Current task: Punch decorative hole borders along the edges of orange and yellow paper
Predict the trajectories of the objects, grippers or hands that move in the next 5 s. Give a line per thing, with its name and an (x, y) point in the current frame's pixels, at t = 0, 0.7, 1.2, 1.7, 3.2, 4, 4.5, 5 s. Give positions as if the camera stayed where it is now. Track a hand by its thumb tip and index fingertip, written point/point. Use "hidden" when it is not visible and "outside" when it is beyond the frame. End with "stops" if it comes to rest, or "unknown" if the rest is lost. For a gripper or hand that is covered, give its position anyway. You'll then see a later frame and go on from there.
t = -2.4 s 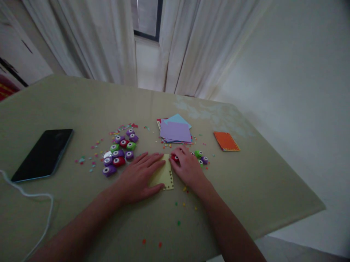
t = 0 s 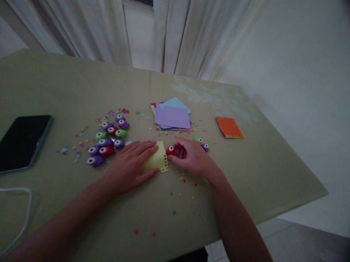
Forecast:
right hand: (171, 157)/(173, 154) (171, 157)/(169, 154) (168, 155)/(164, 151) (168, 155)/(164, 150) (163, 148)/(165, 149) (163, 147)/(169, 147) (164, 147)/(170, 150) (164, 147)/(170, 151)

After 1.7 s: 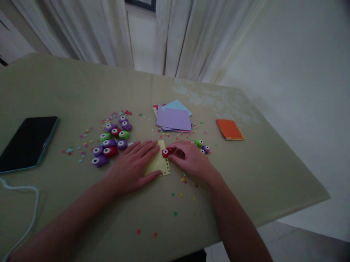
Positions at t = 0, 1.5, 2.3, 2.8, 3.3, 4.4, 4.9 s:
yellow paper sheet: (157, 162) (156, 167) (154, 166) (153, 167) (153, 167) (147, 168) (156, 168)
left hand: (160, 171)/(161, 147) (160, 169)/(161, 147) (160, 169)/(162, 148) (160, 169)/(162, 148) (160, 169)/(161, 148) (170, 152)/(176, 150) (160, 160)/(165, 146)
right hand: (169, 156)/(165, 151) (165, 149)/(167, 150) stops

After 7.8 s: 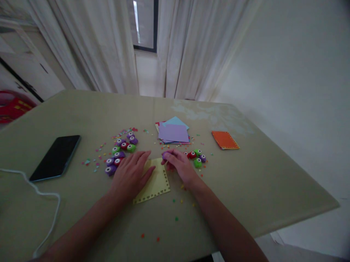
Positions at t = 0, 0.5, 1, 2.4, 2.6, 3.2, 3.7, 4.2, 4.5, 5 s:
purple craft punch: (166, 156) (171, 154) (170, 154) (165, 163) stops
left hand: (153, 166)/(151, 152) (154, 169)/(149, 159) (153, 170)/(148, 169) (157, 166)/(154, 161) (155, 168)/(155, 156) (155, 168)/(154, 151) (156, 167)/(153, 152) (159, 178)/(157, 164) (158, 175)/(157, 163) (158, 174)/(157, 162)
right hand: (163, 155)/(163, 157) (172, 148)/(165, 152) (170, 150)/(166, 153) (159, 164)/(160, 161) (159, 168)/(162, 165) (162, 174)/(162, 158) (160, 161)/(161, 157) (163, 159)/(163, 161) stops

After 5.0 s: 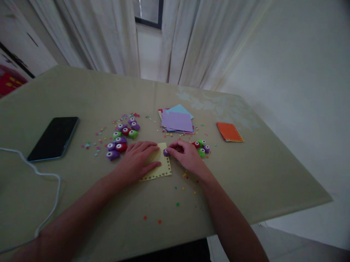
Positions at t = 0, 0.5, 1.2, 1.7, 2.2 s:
purple craft punch: (166, 152) (167, 153) (165, 153) (175, 149) (183, 146)
right hand: (167, 149)/(168, 149) (168, 146)/(169, 149) (162, 129)/(170, 147) (167, 145)/(171, 145) (131, 135)/(129, 132)

